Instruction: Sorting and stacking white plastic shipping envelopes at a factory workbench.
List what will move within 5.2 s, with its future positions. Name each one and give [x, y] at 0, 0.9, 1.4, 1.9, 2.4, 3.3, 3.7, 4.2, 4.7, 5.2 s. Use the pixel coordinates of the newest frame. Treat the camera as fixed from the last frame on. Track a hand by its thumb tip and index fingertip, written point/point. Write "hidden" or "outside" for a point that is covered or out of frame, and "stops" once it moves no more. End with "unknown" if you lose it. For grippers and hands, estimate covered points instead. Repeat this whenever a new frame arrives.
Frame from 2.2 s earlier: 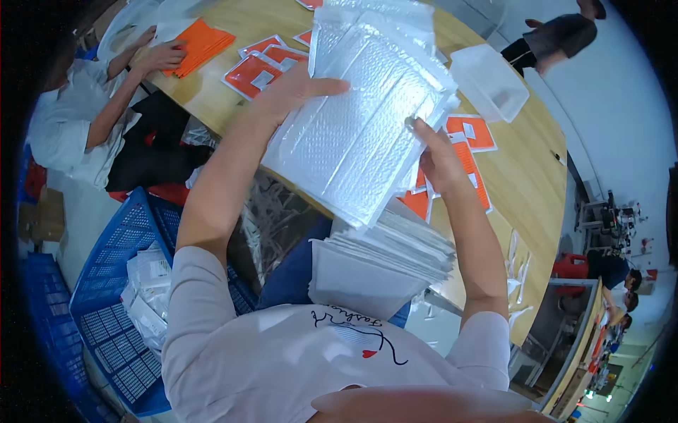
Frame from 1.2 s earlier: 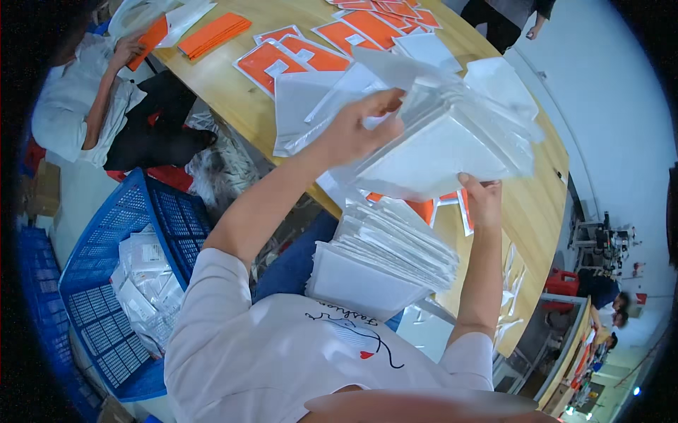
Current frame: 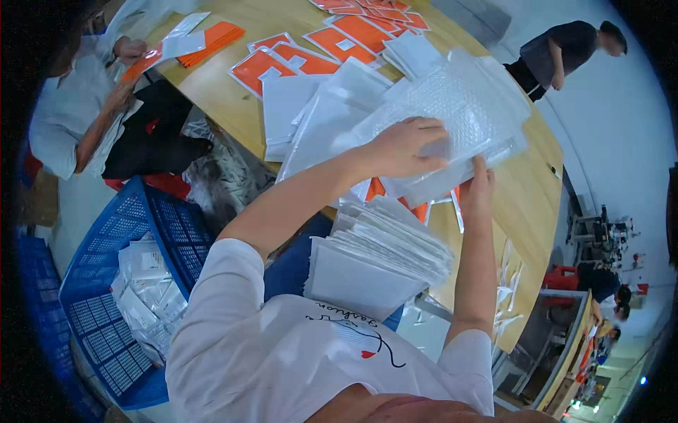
stack of white bubble mailers: [456, 122] [461, 165] [454, 158] [469, 164] [461, 157] [489, 175] [481, 174] [469, 163] [432, 131] [360, 120]
white bubble mailer: [331, 127] [341, 149] [370, 114] hidden hidden hidden hidden hidden hidden hidden
white bubble mailer: hidden [362, 80] [358, 97] [354, 113] [378, 93] hidden hidden hidden hidden hidden
white bubble mailer: [286, 106] [286, 106] [286, 106] [286, 106] [286, 106] [335, 125] [339, 146] [350, 123] [429, 130] hidden
left hand: [441, 166]/[448, 140] [315, 121]/[301, 123] [354, 95]/[351, 96] [333, 112]/[316, 99] [352, 92]/[350, 88] [305, 106]/[298, 91] [316, 120]/[315, 113] [314, 102]/[319, 93] [383, 99]/[378, 89] [332, 110]/[327, 98]
right hand: [473, 160]/[469, 147] [488, 181]/[482, 174] [483, 175]/[473, 165] [497, 182]/[493, 171] [499, 178]/[490, 166] [522, 197]/[515, 186] [512, 193]/[506, 184] [504, 185]/[498, 175] [472, 135]/[462, 131] [417, 123]/[419, 111]

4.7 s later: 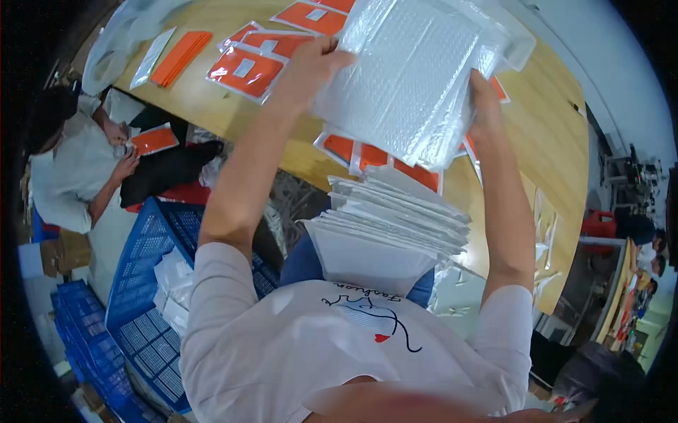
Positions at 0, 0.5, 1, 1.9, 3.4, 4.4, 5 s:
stack of white bubble mailers: [418, 79] [339, 88] [333, 97] [334, 103] [352, 92] [336, 81] [387, 66]
white bubble mailer: [436, 59] [436, 59] [413, 37] [378, 69] hidden hidden hidden
small bunch of white mailers: [400, 12] [400, 12] [400, 12] [400, 12] [397, 65] hidden hidden
left hand: [350, 59]/[345, 51] [304, 86]/[300, 75] [305, 92]/[291, 83] [312, 103]/[288, 91] [317, 92]/[297, 82] [313, 88]/[305, 64] [343, 129]/[330, 85]
right hand: [466, 75]/[456, 73] [401, 75]/[405, 62] [429, 72]/[430, 61] [412, 51]/[418, 48] [420, 62]/[446, 42] [373, 87]/[395, 75] [408, 117]/[410, 79]

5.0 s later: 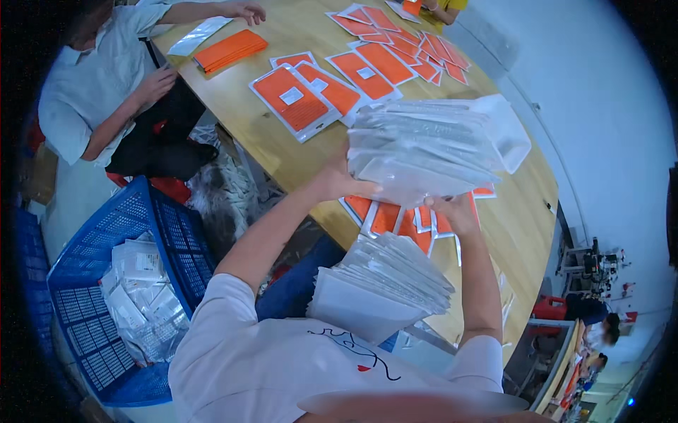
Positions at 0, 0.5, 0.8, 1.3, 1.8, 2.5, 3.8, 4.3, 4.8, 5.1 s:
stack of white bubble mailers: [422, 151] [437, 143] [418, 203] [311, 267] [372, 295] [379, 325] [398, 311] stops
orange case in clear packet: [470, 242] [470, 242] [470, 242] [470, 242] [470, 242] [470, 242] [464, 232] [459, 297] [492, 356] [498, 346]
white bubble mailer: hidden hidden hidden hidden hidden [362, 337] [391, 346] [393, 348] [388, 362] [393, 367]
left hand: [370, 192]/[367, 148] [386, 186]/[379, 137] [226, 219]/[363, 161] [254, 309]/[270, 269] [326, 310]/[339, 274] [328, 339]/[332, 292] [385, 328]/[394, 325] [387, 331]/[396, 328] [389, 328]/[399, 326] [382, 338]/[392, 336]
right hand: [429, 201]/[436, 168] [443, 184]/[452, 167] [511, 198]/[521, 172] [411, 367]/[454, 324] [381, 324]/[382, 304] [441, 344]/[442, 329] [443, 269]/[459, 251] [445, 334]/[452, 327] [538, 397]/[557, 395] [554, 393]/[576, 390]

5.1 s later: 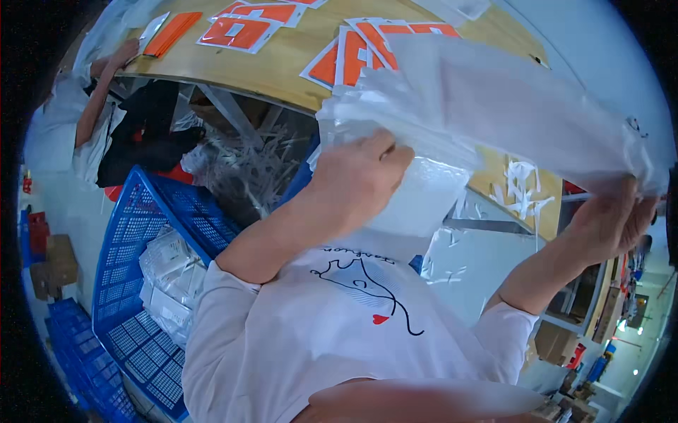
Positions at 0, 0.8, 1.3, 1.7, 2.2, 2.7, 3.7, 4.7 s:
orange case in clear packet: [519, 116] [502, 181] hidden hidden hidden hidden hidden hidden
white bubble mailer: [415, 206] [396, 214] [377, 200] [372, 209] [380, 212] [391, 216] [385, 215] [119, 265]
orange case in clear packet: [397, 32] [397, 32] [397, 32] [397, 32] [397, 32] [397, 32] [397, 32] [454, 89]
left hand: [387, 170]/[396, 162] [365, 190]/[371, 171] [356, 161]/[376, 161] [374, 170]/[389, 159] [386, 187]/[386, 171] [369, 194]/[374, 175] [343, 203]/[356, 193] [81, 280]/[71, 274]
right hand: [626, 186]/[648, 176] [581, 149]/[597, 113] [423, 200]/[421, 177] [388, 221]/[385, 194] [398, 179]/[399, 160] [493, 230]/[513, 206] [447, 221]/[444, 207] [455, 146]/[459, 122]

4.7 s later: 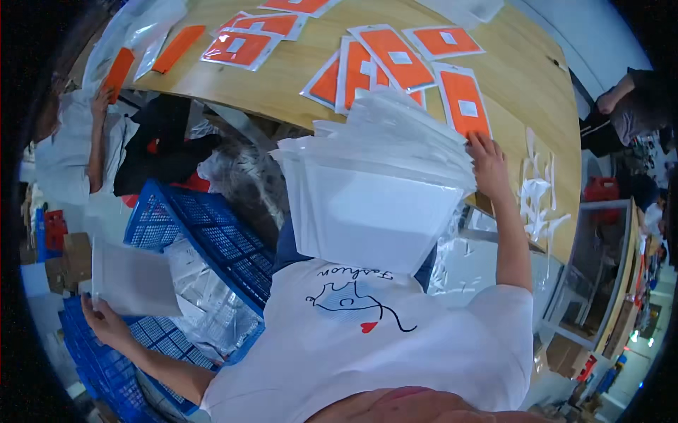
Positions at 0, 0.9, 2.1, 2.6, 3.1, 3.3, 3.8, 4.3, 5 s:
orange case in clear packet: [463, 104] [486, 195] [487, 192] [487, 192] [488, 192] [488, 192] [487, 191] [556, 227] [514, 199]
white bubble mailer: [376, 220] [431, 250] hidden [428, 238] [429, 238] [430, 238] [429, 237] [406, 245] [385, 255]
left hand: [99, 294]/[89, 287] [363, 210]/[374, 194] unknown
right hand: [466, 162]/[471, 136] [459, 228]/[465, 215] [454, 226]/[462, 211] [454, 226]/[462, 211] unknown

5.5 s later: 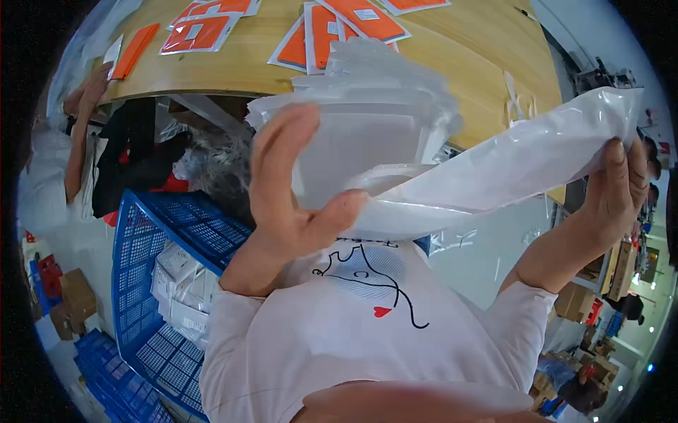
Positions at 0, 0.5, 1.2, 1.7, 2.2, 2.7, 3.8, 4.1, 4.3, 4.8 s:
stack of white bubble mailers: [360, 127] [360, 127] [360, 127] [360, 127] [360, 127] [360, 127] [358, 141] [385, 119] stops
white bubble mailer: [390, 206] [387, 181] [391, 192] [400, 189] [392, 198] [388, 199] hidden hidden hidden hidden
orange case in clear packet: [363, 16] [363, 16] [363, 16] [363, 16] [363, 16] [363, 16] [361, 15] [367, 18] [398, 37] [462, 101]
left hand: [359, 177]/[353, 144] [349, 148]/[355, 163] [375, 164]/[380, 146] [362, 166]/[367, 148] [340, 195]/[362, 185] [357, 180]/[371, 167] [314, 200]/[273, 156] [336, 191]/[318, 160] [374, 167]/[375, 141] [365, 142]/[369, 112]
right hand: [617, 148]/[617, 117] [431, 204]/[439, 171] [402, 159]/[401, 139] [488, 184]/[501, 155] [457, 194]/[454, 192] [500, 155]/[508, 131] [392, 39]/[394, 22] [392, 61]/[390, 40] [414, 86]/[413, 65] [463, 161]/[467, 140]

